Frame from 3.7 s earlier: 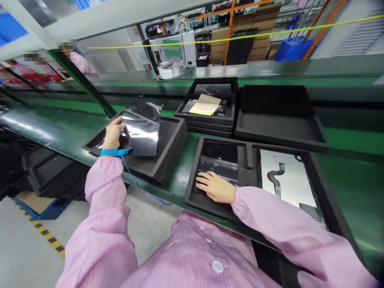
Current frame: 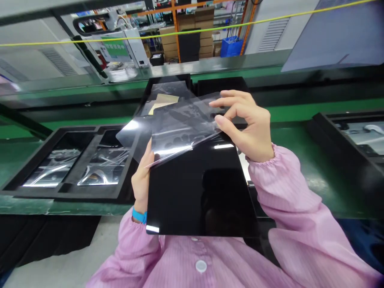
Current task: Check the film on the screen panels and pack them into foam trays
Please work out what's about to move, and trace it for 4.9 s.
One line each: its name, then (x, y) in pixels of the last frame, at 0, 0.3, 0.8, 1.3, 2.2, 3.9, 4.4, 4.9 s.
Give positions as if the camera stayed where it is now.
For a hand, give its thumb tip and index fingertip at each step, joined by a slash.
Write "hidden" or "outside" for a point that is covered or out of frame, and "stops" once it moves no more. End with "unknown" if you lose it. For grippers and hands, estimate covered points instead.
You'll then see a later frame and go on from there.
black screen panel with film: (198, 176) (202, 177) (210, 171) (37, 102) (103, 158) stops
black screen panel with film: (245, 170) (245, 170) (242, 163) (240, 160) (238, 165) (242, 186) (220, 176) (222, 183)
left hand: (159, 159)/(152, 142) (160, 159)/(155, 145) (170, 148)/(169, 126) (35, 122)/outside (168, 156)/(169, 147) (213, 198)/(192, 143) (193, 180)/(182, 144) (185, 188)/(177, 154)
right hand: (218, 116)/(225, 129) (219, 117)/(226, 129) (229, 119)/(231, 130) (229, 137)/(228, 137) (232, 127)/(241, 131) unknown

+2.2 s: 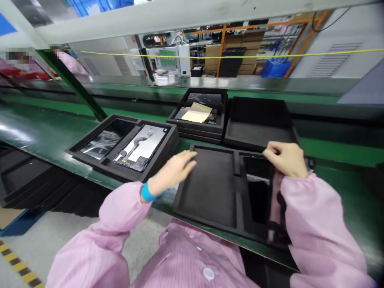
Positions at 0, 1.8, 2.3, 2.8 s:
black screen panel with film: (264, 192) (274, 213) (247, 196) (245, 204)
left hand: (193, 160)/(195, 152) (242, 213)/(224, 155) (217, 190)/(212, 154) (208, 195)/(205, 161)

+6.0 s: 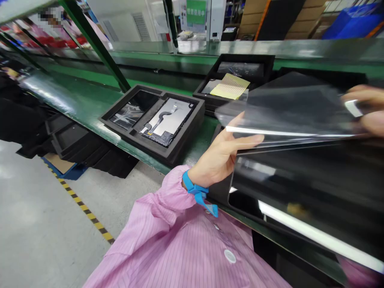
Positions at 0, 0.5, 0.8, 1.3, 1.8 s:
black screen panel with film: (303, 172) (227, 108) (271, 109) (280, 162) (279, 173)
left hand: (263, 136)/(252, 111) (200, 107)/(180, 70) (229, 112)/(198, 62) (264, 162)/(251, 109) (271, 172)/(258, 122)

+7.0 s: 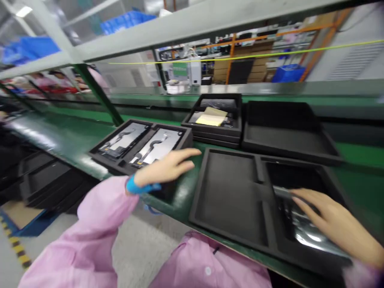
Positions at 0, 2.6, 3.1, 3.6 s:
black screen panel with film: (305, 206) (288, 234) (293, 217) (283, 214)
left hand: (191, 164)/(198, 154) (231, 217)/(221, 175) unknown
right hand: (290, 195)/(284, 191) outside (320, 181)/(340, 203) (320, 161)/(341, 185)

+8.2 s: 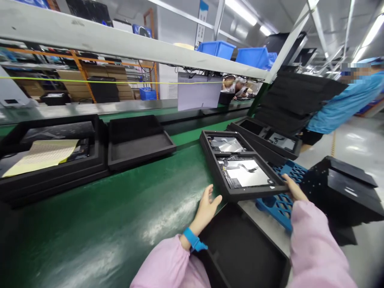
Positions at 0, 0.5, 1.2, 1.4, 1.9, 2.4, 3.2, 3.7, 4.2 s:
black two-slot foam tray: (239, 162) (222, 172) (158, 194) (156, 195) (155, 200) stops
black screen panel with film: (246, 174) (214, 182) (122, 207) (124, 208) (120, 212) (55, 284) (116, 251) (51, 284) (69, 275)
left hand: (221, 196)/(213, 185) (181, 170)/(180, 168) (87, 186)/(88, 180) (84, 200)/(85, 190) (44, 227)/(47, 215) (33, 272)/(38, 252) (78, 262)/(55, 215) outside/(10, 224) outside/(27, 231)
right hand: (281, 175)/(278, 179) (239, 217)/(240, 214) (96, 285)/outside (119, 177)/(119, 173) (109, 167)/(117, 166) outside/(107, 261) (125, 187)/(114, 188) unknown

